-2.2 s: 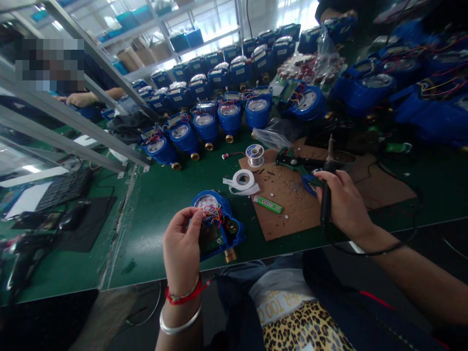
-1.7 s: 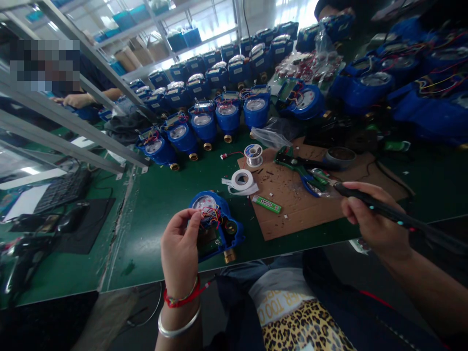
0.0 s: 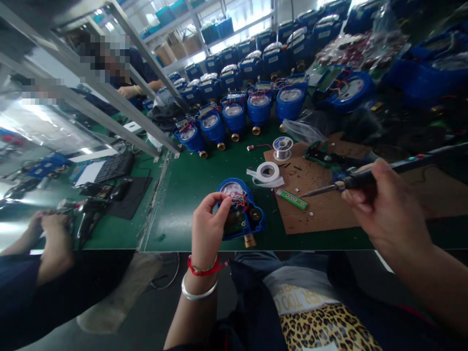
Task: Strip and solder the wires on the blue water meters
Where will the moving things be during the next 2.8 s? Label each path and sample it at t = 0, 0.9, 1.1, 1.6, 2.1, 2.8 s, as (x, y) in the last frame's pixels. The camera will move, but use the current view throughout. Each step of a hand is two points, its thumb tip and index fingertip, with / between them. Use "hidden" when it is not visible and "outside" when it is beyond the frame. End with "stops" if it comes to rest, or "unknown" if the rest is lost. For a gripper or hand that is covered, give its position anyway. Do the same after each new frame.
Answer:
black soldering iron: hidden (319, 181) (314, 180) (306, 181) stops

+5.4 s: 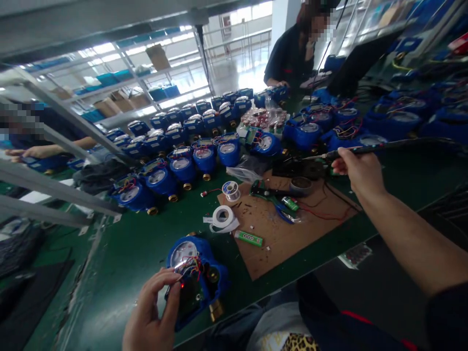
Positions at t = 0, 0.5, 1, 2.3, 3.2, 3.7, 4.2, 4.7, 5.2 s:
blue water meter with exposed wires: (196, 278) (196, 278) (196, 278) (196, 278) (196, 278) (196, 278) (193, 283) (191, 291) (194, 278)
left hand: (174, 289)/(174, 280) (174, 294)/(170, 278) (176, 285)/(175, 279) (183, 268)/(175, 273) (179, 271)/(181, 272) (146, 273)/(152, 254) (167, 262)/(176, 249) (152, 282)/(160, 267) (171, 250)/(179, 240)

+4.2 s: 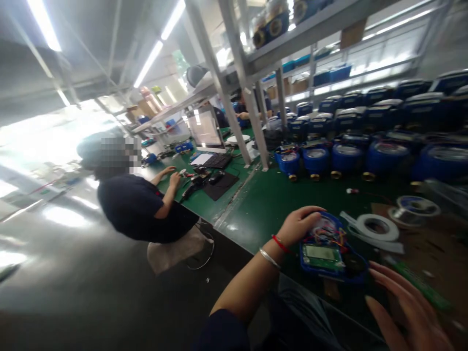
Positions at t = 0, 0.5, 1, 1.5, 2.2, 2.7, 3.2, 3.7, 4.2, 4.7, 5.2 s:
blue water meter with exposed wires: (329, 249) (328, 252) (332, 246) (363, 252) (383, 258) (368, 251) (383, 253) (382, 249) stops
green lighter: (423, 287) (423, 287) (423, 287) (415, 275) (419, 277) (450, 297) (429, 309) (402, 310) (398, 303) stops
left hand: (320, 216)/(325, 213) (302, 219)/(306, 215) (328, 211)/(333, 209) (342, 238)/(340, 231) (370, 268)/(367, 227) (343, 253)/(367, 227) (380, 262)/(391, 265) (374, 271)/(383, 273) (370, 266)/(381, 269) (367, 265)/(375, 270) (368, 265)/(376, 271)
right hand: (371, 301)/(372, 271) (361, 278)/(369, 250) (367, 280)/(369, 260) (415, 280)/(414, 269) (431, 285)/(424, 273) (447, 293)/(423, 282) (436, 279)/(414, 311) (391, 279)/(396, 314) (383, 278)/(392, 305) stops

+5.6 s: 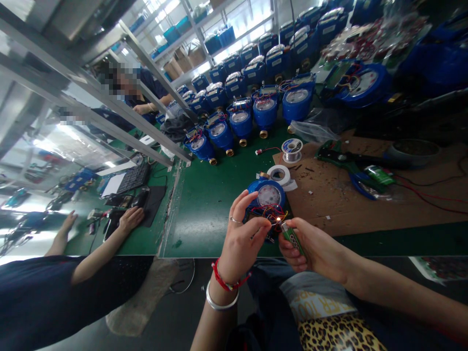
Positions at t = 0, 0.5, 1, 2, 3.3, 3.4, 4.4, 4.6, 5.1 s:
green lighter: (292, 240) (291, 241) (291, 241) (291, 241) (332, 197) stops
left hand: (266, 225)/(270, 226) (266, 225)/(271, 226) (266, 225)/(270, 227) (266, 225)/(270, 226) (278, 221)/(282, 216) (273, 216)/(278, 217) (265, 216)/(268, 199) (274, 219)/(280, 200) (277, 214)/(277, 216)
right hand: (283, 225)/(290, 247) (281, 226)/(289, 249) (282, 227)/(289, 249) (281, 225)/(287, 249) (285, 219)/(280, 209) (283, 217)/(279, 211) (282, 218)/(278, 212) (281, 217)/(279, 213) (282, 215)/(279, 217)

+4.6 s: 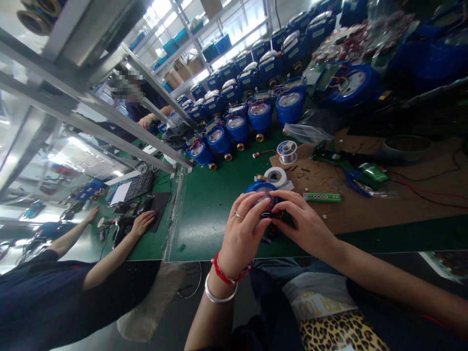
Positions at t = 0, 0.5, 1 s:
left hand: (268, 220)/(272, 202) (271, 215)/(271, 217) (245, 209)/(249, 199)
right hand: (276, 218)/(273, 214) (277, 217)/(274, 218) (292, 219)/(285, 203)

